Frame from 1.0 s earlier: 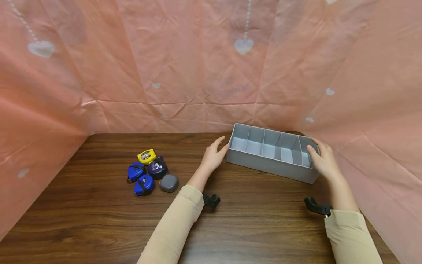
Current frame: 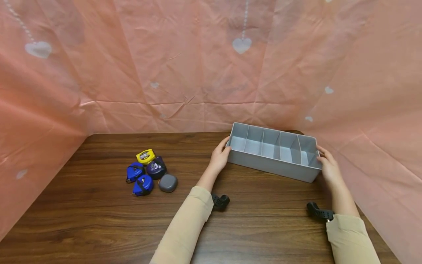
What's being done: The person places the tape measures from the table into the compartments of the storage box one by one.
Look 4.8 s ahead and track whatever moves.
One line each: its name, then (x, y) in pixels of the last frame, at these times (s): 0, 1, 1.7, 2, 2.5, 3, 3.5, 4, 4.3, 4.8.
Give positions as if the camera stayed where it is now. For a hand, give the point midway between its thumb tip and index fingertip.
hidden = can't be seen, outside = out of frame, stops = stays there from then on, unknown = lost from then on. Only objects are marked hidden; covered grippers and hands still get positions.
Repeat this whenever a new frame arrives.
gray divided storage box: (274, 153) (273, 154) (270, 157) (268, 159) (263, 163) (258, 167) (253, 169) (249, 171) stops
left hand: (234, 141) (232, 145) (230, 151) (228, 154) (223, 160) (217, 166) (212, 171) (207, 173) stops
right hand: (323, 149) (320, 149) (315, 151) (313, 153) (308, 155) (303, 156) (298, 158) (294, 160) stops

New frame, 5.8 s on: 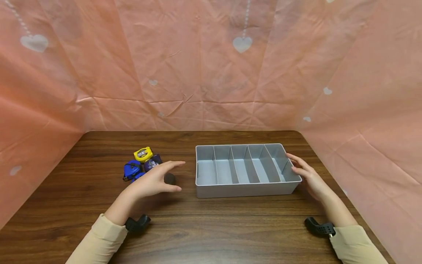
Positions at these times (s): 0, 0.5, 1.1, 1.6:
left hand: (187, 175) (179, 178) (174, 180) (173, 182)

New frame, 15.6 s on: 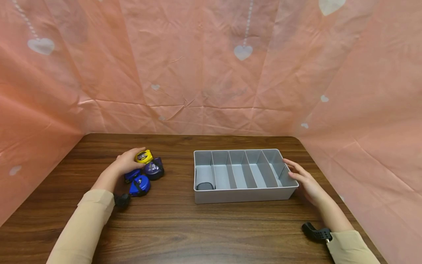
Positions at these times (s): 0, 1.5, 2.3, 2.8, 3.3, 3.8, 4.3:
yellow tape measure: (144, 156) (142, 154) (140, 153) (142, 154) (146, 153) (151, 154) (157, 154)
left hand: (149, 156) (148, 153) (145, 152) (148, 153) (153, 153) (157, 153) (164, 154)

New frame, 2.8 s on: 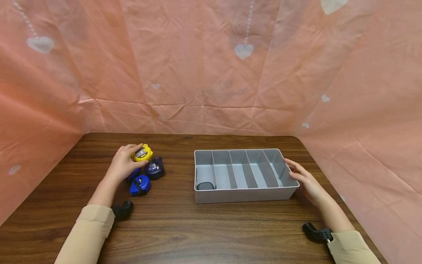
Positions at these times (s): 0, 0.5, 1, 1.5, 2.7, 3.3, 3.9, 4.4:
yellow tape measure: (142, 153) (146, 152) (151, 153) (158, 153) (173, 155) (182, 157) (190, 159) (197, 159)
left hand: (148, 153) (153, 152) (158, 153) (165, 154) (180, 156) (189, 158) (198, 159) (204, 160)

